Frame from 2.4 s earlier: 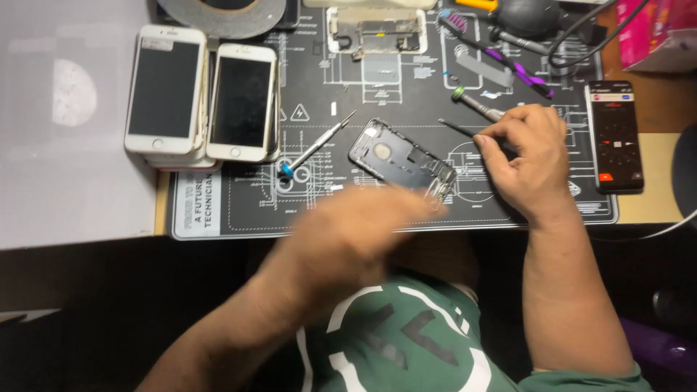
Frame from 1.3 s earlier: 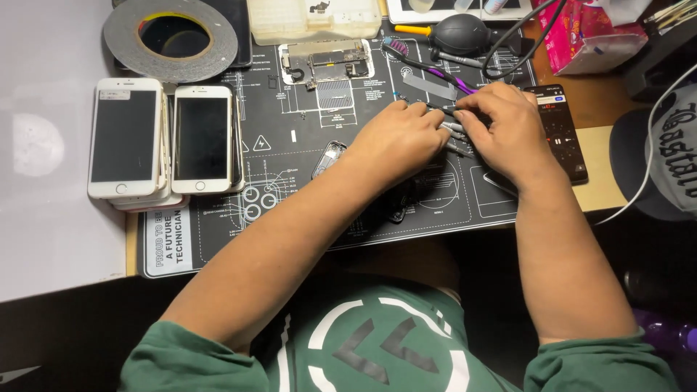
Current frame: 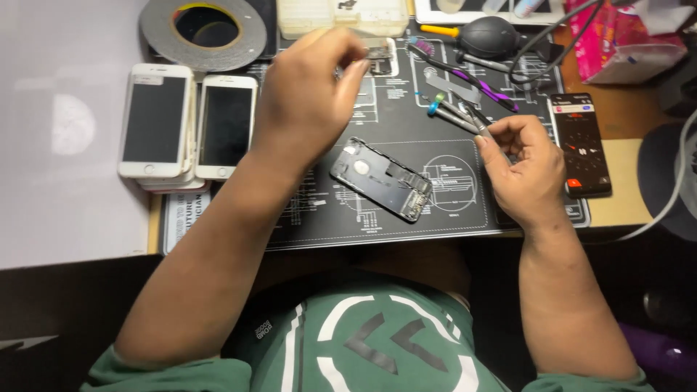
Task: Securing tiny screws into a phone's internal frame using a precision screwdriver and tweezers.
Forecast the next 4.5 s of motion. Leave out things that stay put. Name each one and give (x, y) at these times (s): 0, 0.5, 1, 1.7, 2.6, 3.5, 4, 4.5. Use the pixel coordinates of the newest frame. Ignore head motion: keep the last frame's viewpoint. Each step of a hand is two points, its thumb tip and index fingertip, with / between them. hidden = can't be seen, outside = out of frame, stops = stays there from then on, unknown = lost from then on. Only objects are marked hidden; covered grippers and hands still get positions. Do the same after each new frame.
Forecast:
open black phone housing: (381, 179) (375, 181) (389, 190) (372, 164) stops
red-capped precision screwdriver: (481, 127) (426, 162) (414, 187) (438, 117) (462, 91) (455, 95) (449, 98) (449, 97)
left hand: (362, 74)/(366, 67) (384, 232)/(364, 191) (413, 245)/(375, 177) (335, 197)/(355, 146) (334, 100)/(339, 116) (352, 117)/(337, 124) (334, 116)/(346, 119) (345, 106)/(351, 104)
right hand: (483, 139)/(492, 133) (425, 173)/(421, 160) (413, 200)/(406, 186) (432, 123)/(433, 82) (434, 93)/(435, 79) (425, 100)/(427, 86) stops

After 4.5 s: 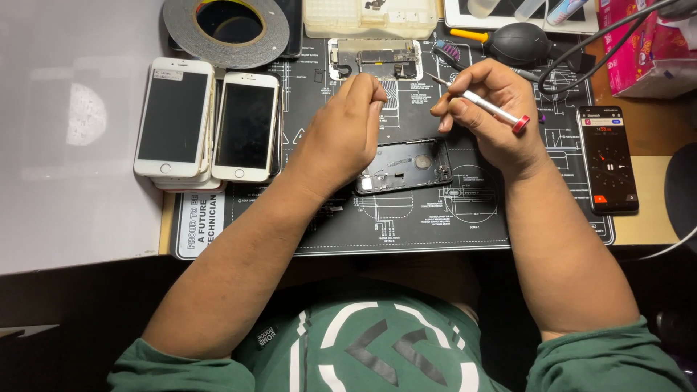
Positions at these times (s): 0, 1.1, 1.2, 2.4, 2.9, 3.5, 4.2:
red-capped precision screwdriver: (482, 103) (463, 112) (456, 114) (457, 115) (430, 141) (413, 142) (440, 125)
tiny metal part: hidden (396, 108) (400, 112) (408, 119) (394, 143) (381, 147) (400, 118)
left hand: (371, 108)/(377, 106) (394, 97)/(403, 96) (396, 97)/(402, 99) (377, 98)/(393, 97) (357, 111)/(361, 117) (357, 142)/(359, 142) (380, 113)/(385, 118)
right hand: (451, 107)/(456, 92) (410, 116)/(448, 126) (408, 115)/(445, 128) (413, 117)/(447, 129) (401, 147)/(420, 144) (389, 153)/(404, 150) (401, 120)/(424, 141)

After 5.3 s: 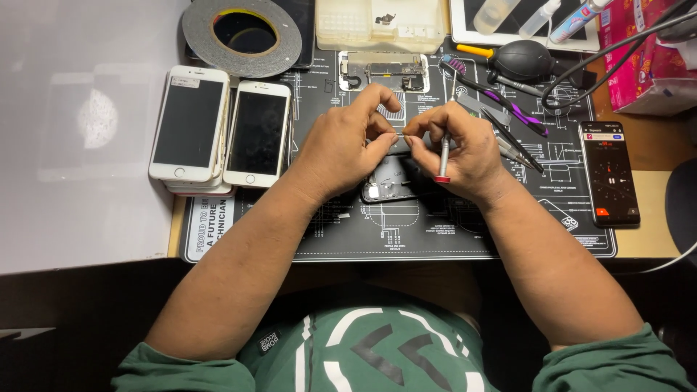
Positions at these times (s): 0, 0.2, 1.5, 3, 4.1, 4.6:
red-capped precision screwdriver: (448, 131) (448, 131) (427, 163) (441, 137) (456, 116) (448, 126)
left hand: (389, 140)/(395, 114) (391, 142)/(395, 114) (377, 151)/(370, 156) (378, 147)/(367, 158) (370, 151)/(362, 158) (371, 152)/(362, 158)
right hand: (407, 135)/(436, 142) (408, 135)/(436, 143) (396, 152)/(416, 164) (406, 148)/(412, 141) (430, 109)/(435, 113) (422, 123)/(427, 126)

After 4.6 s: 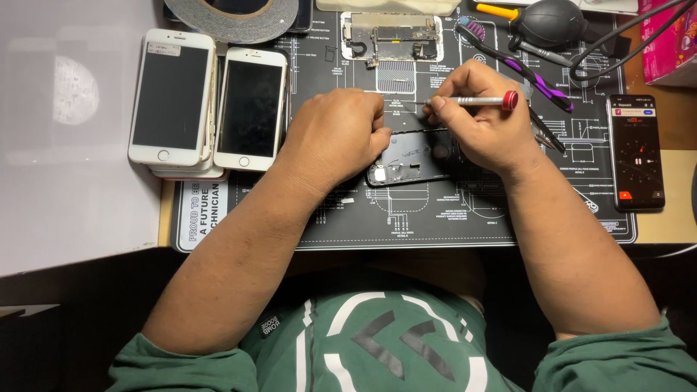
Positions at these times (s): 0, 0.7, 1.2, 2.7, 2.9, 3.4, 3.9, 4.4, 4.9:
red-capped precision screwdriver: (466, 101) (480, 102) (464, 90) (483, 91) (480, 91) (481, 90) (477, 91) (484, 93) (483, 92)
left hand: (378, 130)/(368, 137) (381, 130)/(377, 125) (388, 129)/(392, 109) (403, 128)/(405, 105) (407, 134)/(408, 112) (406, 128)/(407, 120) (403, 123)/(404, 119) (405, 122)/(404, 119) (407, 124)/(410, 119)
right hand: (436, 98)/(441, 102) (441, 103)/(449, 106) (439, 82)/(451, 97) (442, 76)/(447, 110) (441, 77)/(447, 113) (444, 77)/(450, 113) (441, 72)/(445, 104) (456, 78)/(458, 103) (456, 76)/(454, 102)

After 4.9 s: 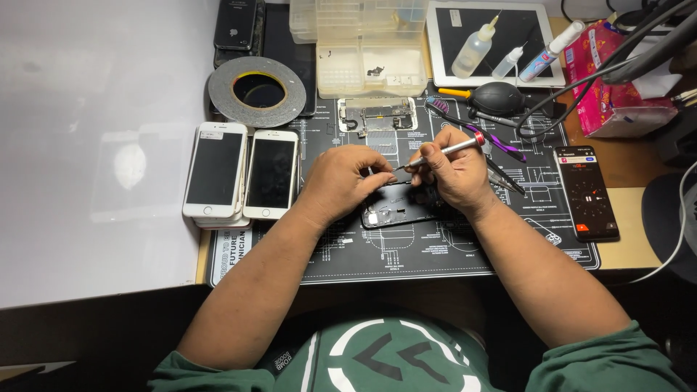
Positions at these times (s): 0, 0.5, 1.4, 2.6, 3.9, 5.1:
red-capped precision screwdriver: (442, 152) (442, 152) (442, 153) (408, 220) stops
left hand: (388, 178)/(390, 174) (390, 177)/(392, 174) (385, 175)/(387, 166) (384, 183)/(372, 186) stops
right hand: (420, 142)/(423, 160) (421, 143)/(424, 161) (415, 144)/(422, 157) (413, 235)/(413, 232) (411, 229)/(411, 231) (401, 223)/(411, 219)

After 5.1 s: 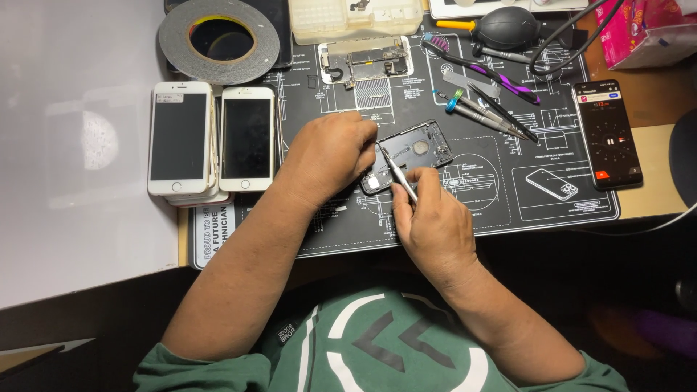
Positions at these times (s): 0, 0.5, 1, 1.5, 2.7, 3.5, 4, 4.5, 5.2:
red-capped precision screwdriver: (403, 181) (400, 173) (403, 178) (400, 171) (402, 175) (442, 53) (433, 64) (424, 71) (427, 68)
left hand: (377, 147)/(364, 147) (378, 145)/(364, 147) (377, 144)/(363, 147) (377, 145)/(364, 147) (375, 143)/(366, 146) (321, 86)/(334, 73) (349, 96)/(356, 93) (351, 102)/(358, 99) (373, 114)/(369, 102)
right hand: (397, 185)/(408, 179) (402, 180)/(410, 185) (400, 179)/(408, 175) (401, 176)/(407, 179) (400, 175)/(407, 174) (430, 59)/(433, 51) (413, 71)/(408, 75) (401, 86)/(406, 77) (410, 79)/(410, 69)

